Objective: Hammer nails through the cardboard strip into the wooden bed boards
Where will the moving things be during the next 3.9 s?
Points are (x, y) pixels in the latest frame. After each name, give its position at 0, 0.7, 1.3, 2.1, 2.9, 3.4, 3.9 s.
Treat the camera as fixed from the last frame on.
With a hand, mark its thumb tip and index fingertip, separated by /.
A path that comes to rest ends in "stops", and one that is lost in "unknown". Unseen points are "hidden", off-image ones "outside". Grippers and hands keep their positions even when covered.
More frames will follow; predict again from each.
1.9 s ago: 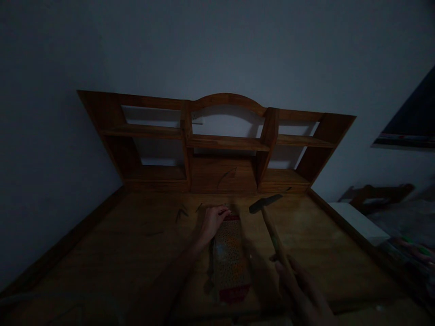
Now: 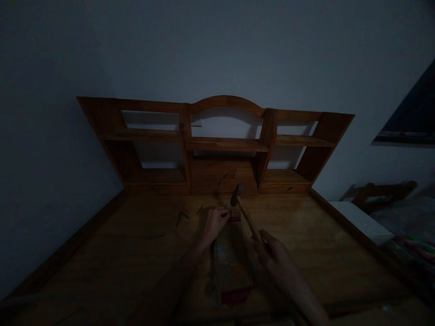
right hand: (253, 240)/(251, 243) (254, 239)/(251, 242) (252, 242)/(249, 240) (250, 244)/(246, 240) (248, 245)/(245, 241) stops

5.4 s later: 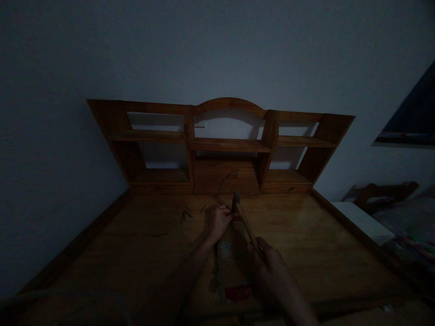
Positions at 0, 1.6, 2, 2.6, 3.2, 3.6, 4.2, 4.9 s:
wooden-handled hammer: (247, 226) (284, 232) (284, 232) (284, 231) (284, 231) (270, 229) (251, 229) (257, 225)
left hand: (235, 214)/(232, 221) (218, 214)/(218, 215) (232, 217)/(232, 216) (232, 211)/(232, 212) (235, 214)/(236, 216) (235, 214)/(233, 220) stops
right hand: (252, 246)/(249, 243) (284, 249)/(280, 246) unknown

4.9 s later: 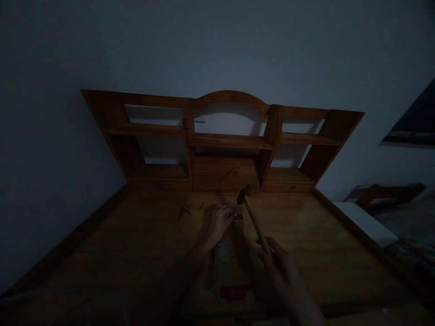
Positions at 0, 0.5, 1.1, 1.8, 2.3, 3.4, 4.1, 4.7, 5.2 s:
wooden-handled hammer: (256, 225) (254, 225) (249, 230) (272, 228) (263, 228) (258, 225) (251, 222) (253, 224) (262, 227)
small metal nail: (233, 213) (233, 212) (232, 208) (230, 203) (233, 212) stops
left hand: (233, 215)/(230, 221) (233, 216)/(230, 222) (233, 216)/(230, 222) (229, 207)/(233, 205) (234, 213)/(236, 212) (235, 212)/(237, 214) (234, 213)/(236, 216) (234, 213)/(236, 216) (233, 215)/(234, 213)
right hand: (259, 248)/(254, 244) (257, 249)/(252, 242) (254, 255)/(249, 244) (275, 246)/(270, 243) (266, 248)/(262, 245) (262, 244)/(257, 243) (255, 240)/(249, 240) (256, 243)/(251, 243) (265, 249)/(260, 246)

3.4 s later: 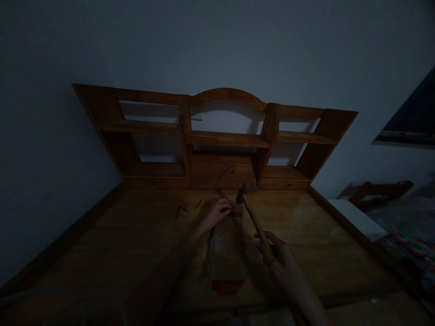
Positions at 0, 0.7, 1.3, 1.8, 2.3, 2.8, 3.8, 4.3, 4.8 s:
wooden-handled hammer: (255, 221) (248, 219) (250, 221) (258, 224) (253, 223) (253, 224) (271, 233) (282, 230) (284, 232)
small metal nail: (198, 204) (198, 204) (198, 204) (198, 204) (198, 204) (198, 204) (198, 204) (198, 204) (210, 207)
left hand: (232, 209)/(234, 211) (231, 211)/(233, 214) (231, 210)/(233, 213) (230, 212)/(231, 210) (231, 212)/(232, 214) (232, 212)/(232, 214) (231, 216)/(236, 206) (195, 198)/(194, 201) (206, 200)/(202, 201)
right hand: (258, 240)/(254, 239) (252, 236)/(246, 237) (253, 239)/(248, 239) (261, 244)/(256, 242) (257, 245)/(252, 241) (256, 246)/(251, 237) (271, 247)/(268, 245) (282, 248)/(275, 247) (282, 249)/(277, 249)

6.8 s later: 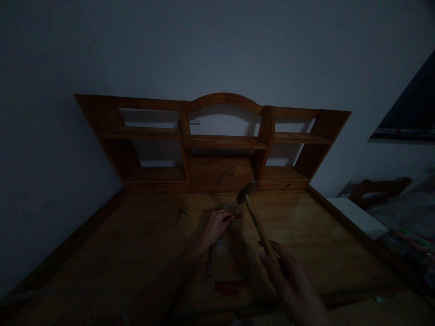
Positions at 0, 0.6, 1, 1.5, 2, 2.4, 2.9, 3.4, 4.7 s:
wooden-handled hammer: (259, 226) (259, 228) (257, 229) (258, 230) (251, 234) (250, 232) (265, 226) (271, 229) (274, 231)
small metal nail: (232, 216) (232, 212) (232, 212) (233, 213) (231, 216) (231, 217) (229, 210) (233, 213) (232, 206)
left hand: (232, 218)/(234, 220) (231, 216)/(234, 217) (231, 217)/(236, 218) (231, 218)/(236, 219) (231, 219)/(235, 221) (232, 219)/(236, 221) (226, 214)/(233, 207) (225, 218)/(238, 211) (225, 216)/(235, 204)
right hand: (263, 253)/(258, 242) (262, 251)/(258, 244) (261, 252)/(255, 244) (263, 253)/(257, 244) (255, 256)/(248, 249) (255, 254)/(248, 245) (268, 249)/(263, 243) (276, 252)/(271, 245) (282, 257)/(278, 248)

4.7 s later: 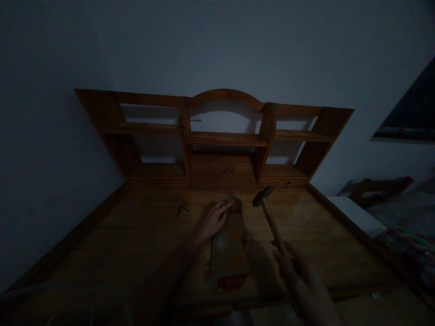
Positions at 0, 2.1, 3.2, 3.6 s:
wooden-handled hammer: (273, 227) (285, 230) (274, 230) (264, 227)
small metal nail: (184, 202) hidden (232, 210) (233, 212)
left hand: (225, 213)/(235, 200) (194, 206)/(193, 203) (233, 216)/(235, 217) (233, 217)/(236, 217)
right hand: (280, 253)/(276, 243) (284, 246)/(280, 243) (276, 247)/(272, 243) (270, 253)/(268, 244)

